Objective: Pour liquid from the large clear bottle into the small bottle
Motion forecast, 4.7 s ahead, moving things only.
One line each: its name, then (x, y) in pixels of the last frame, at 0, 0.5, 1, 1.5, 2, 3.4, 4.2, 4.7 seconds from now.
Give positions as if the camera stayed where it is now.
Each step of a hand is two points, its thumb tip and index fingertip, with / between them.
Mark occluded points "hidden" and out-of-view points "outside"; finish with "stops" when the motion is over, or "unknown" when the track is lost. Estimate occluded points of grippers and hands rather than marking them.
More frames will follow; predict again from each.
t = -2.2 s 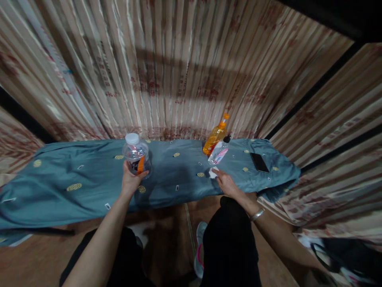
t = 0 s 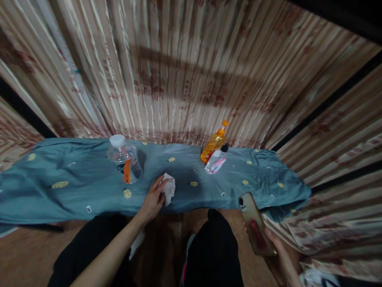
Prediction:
smartphone: (255, 224) (163, 186) (152, 186) (154, 188) (155, 188) (157, 187) stops
left hand: (167, 195)/(170, 183) (152, 188)/(165, 180) (137, 181)/(151, 176) (141, 182)/(154, 180) stops
right hand: (262, 226)/(252, 224) (160, 198)/(171, 180) (166, 194)/(165, 191) (155, 208)/(158, 199) (154, 207)/(157, 199) (164, 201)/(159, 199) (163, 195)/(160, 201) (166, 194)/(162, 201)

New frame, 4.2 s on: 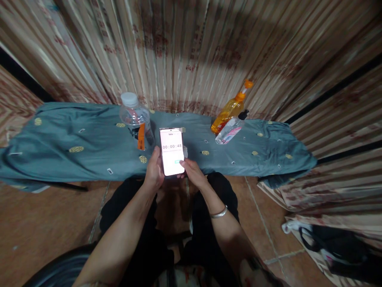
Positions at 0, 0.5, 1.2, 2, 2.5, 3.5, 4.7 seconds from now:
smartphone: (173, 151) (174, 152) (178, 155) (181, 157) (182, 158) (176, 153) (175, 153)
left hand: (158, 145)/(171, 142) (158, 146)/(170, 144) (164, 148)/(175, 147) (168, 150)/(177, 149) (170, 149)/(178, 150) (162, 147)/(173, 147) (162, 147)/(170, 146)
right hand: (178, 160)/(174, 165) (181, 159)/(177, 165) (187, 152)/(182, 154) (190, 151)/(185, 156) (191, 148)/(188, 156) (184, 158)/(180, 162) (185, 157)/(182, 164)

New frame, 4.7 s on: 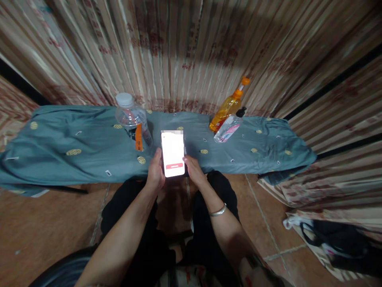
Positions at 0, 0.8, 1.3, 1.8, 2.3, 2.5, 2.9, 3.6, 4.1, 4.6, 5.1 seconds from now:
smartphone: (173, 153) (167, 151) (169, 151) (169, 150) (169, 150) (168, 150) stops
left hand: (160, 148)/(168, 147) (152, 144)/(162, 145) (155, 145)/(166, 147) (155, 144)/(166, 146) (156, 144)/(165, 146) (156, 143)/(164, 145) (155, 144)/(164, 145) (152, 142)/(160, 141) (152, 142)/(160, 144) stops
right hand: (183, 157)/(181, 164) (176, 165)/(171, 165) (176, 166)/(172, 167) (178, 166)/(173, 166) (178, 167)/(172, 166) (178, 167)/(172, 166) (177, 168)/(172, 167) (175, 165)/(172, 165) stops

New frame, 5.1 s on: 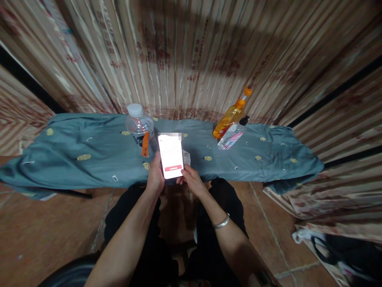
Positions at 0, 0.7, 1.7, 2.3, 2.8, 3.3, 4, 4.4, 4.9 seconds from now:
smartphone: (171, 155) (171, 157) (179, 162) stops
left hand: (159, 150)/(167, 151) (159, 151)/(169, 152) (168, 156)/(174, 157) (167, 155)/(173, 156) (167, 156)/(173, 155) stops
right hand: (179, 170)/(177, 173) (179, 170)/(177, 174) (175, 168)/(177, 164) (186, 161)/(184, 168) (186, 162)/(185, 171) (187, 163)/(186, 172) (185, 166)/(183, 170) (181, 171)/(178, 165) (180, 170)/(178, 166)

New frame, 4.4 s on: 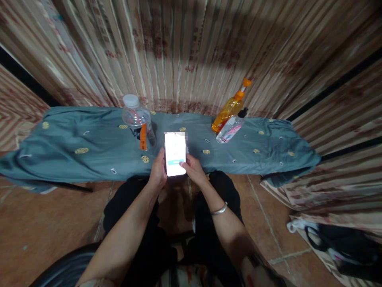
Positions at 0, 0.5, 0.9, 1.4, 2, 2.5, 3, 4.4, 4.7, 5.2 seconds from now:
right hand: (179, 163)/(176, 158) (178, 163)/(176, 159) (180, 161)/(178, 162) (185, 154)/(184, 152) (188, 147)/(184, 147) (188, 148)/(185, 148) (183, 157)/(182, 163) (175, 162)/(175, 172) (174, 162)/(177, 176) (173, 163)/(179, 177)

